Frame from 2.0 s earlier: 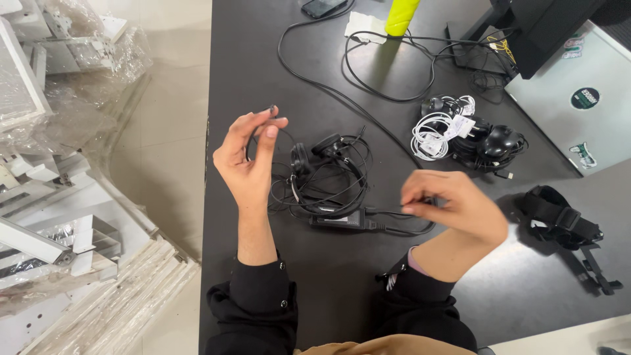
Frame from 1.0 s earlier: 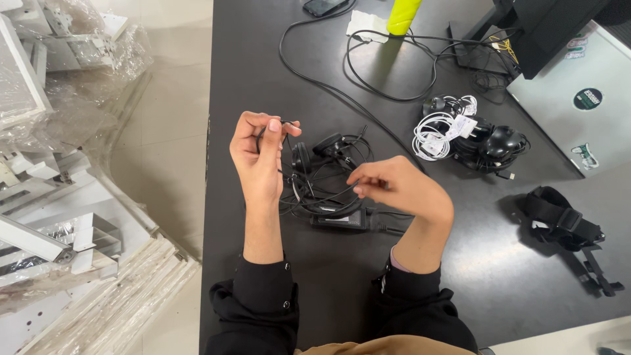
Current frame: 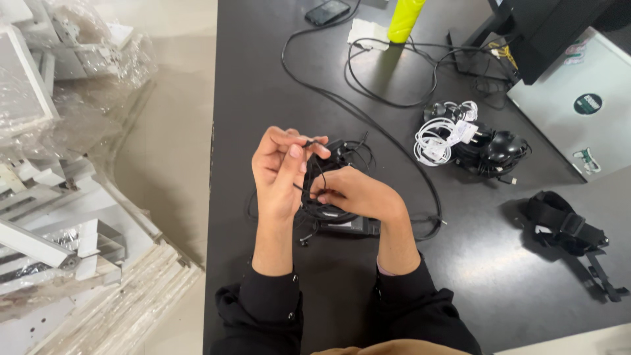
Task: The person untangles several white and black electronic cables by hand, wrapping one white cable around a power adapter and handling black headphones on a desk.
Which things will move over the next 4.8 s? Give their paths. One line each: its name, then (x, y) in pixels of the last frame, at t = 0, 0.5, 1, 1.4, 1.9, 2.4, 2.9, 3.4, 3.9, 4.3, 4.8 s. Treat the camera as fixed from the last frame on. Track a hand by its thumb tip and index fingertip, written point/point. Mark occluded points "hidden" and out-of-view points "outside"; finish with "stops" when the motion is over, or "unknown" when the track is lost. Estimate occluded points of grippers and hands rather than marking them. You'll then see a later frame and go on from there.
thin black wired earphones: (315, 166) (314, 160) (326, 116) (336, 120) (335, 149) (334, 140) (316, 133) (330, 126) (354, 141) (347, 156) (374, 132)
left hand: (298, 145)/(301, 147) (298, 137)/(303, 139) (285, 128)/(288, 112) (290, 126)/(299, 119) (327, 146)/(335, 146) (304, 139)/(314, 138) (245, 138)/(257, 130) (249, 129)/(255, 109) (321, 146)/(330, 135) (337, 157)/(343, 135) (326, 148)/(329, 153)
right hand: (318, 201)/(314, 195) (329, 188)/(319, 183) (372, 146)/(362, 141) (375, 134)/(379, 127) (336, 166)/(333, 157) (355, 147)/(355, 145) (380, 130)/(377, 124) (411, 138)/(411, 134) (390, 143)/(385, 133) (358, 159)/(351, 156) (407, 121)/(409, 118)

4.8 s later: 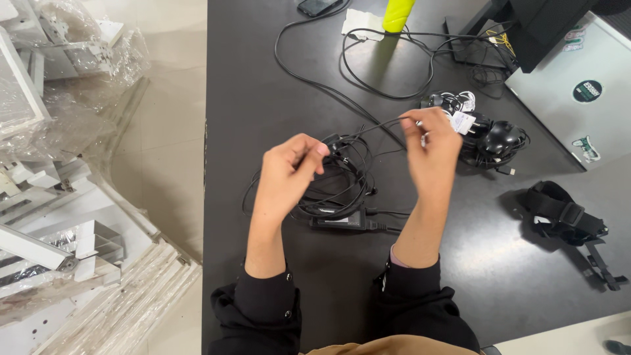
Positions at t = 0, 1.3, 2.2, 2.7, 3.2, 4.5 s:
thin black wired earphones: (370, 130) (346, 161) (377, 130) (377, 144) (384, 147) (386, 149)
left hand: (321, 148)/(324, 154) (338, 155)/(334, 158) (273, 125)/(269, 142) (230, 119)/(242, 134) (283, 127)/(290, 121) (337, 158)/(319, 157)
right hand: (404, 118)/(407, 115) (355, 161)/(349, 160) (575, 155)/(579, 126) (589, 170)/(556, 150) (585, 164)/(526, 144) (403, 127)/(417, 101)

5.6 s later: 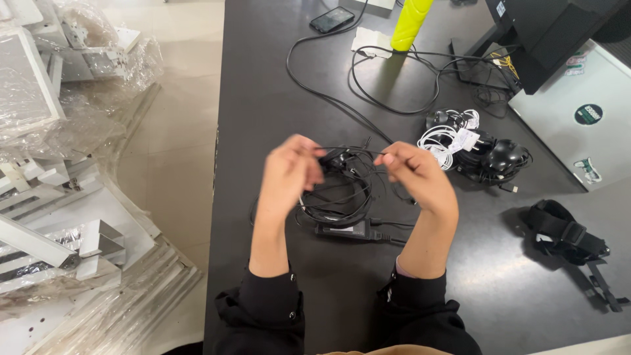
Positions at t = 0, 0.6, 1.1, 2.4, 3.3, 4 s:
thin black wired earphones: (355, 150) (341, 186) (375, 174) (343, 161) (373, 164) (338, 149)
left hand: (309, 142)/(318, 141) (329, 145)/(334, 127) (361, 180)/(365, 185) (344, 152)/(345, 147) (366, 168)/(384, 171) (339, 146)/(350, 141)
right hand: (386, 158)/(378, 166) (369, 209)/(350, 204) (386, 173)/(379, 171) (366, 196)/(349, 188) (391, 163)/(379, 150) (350, 180)/(344, 166)

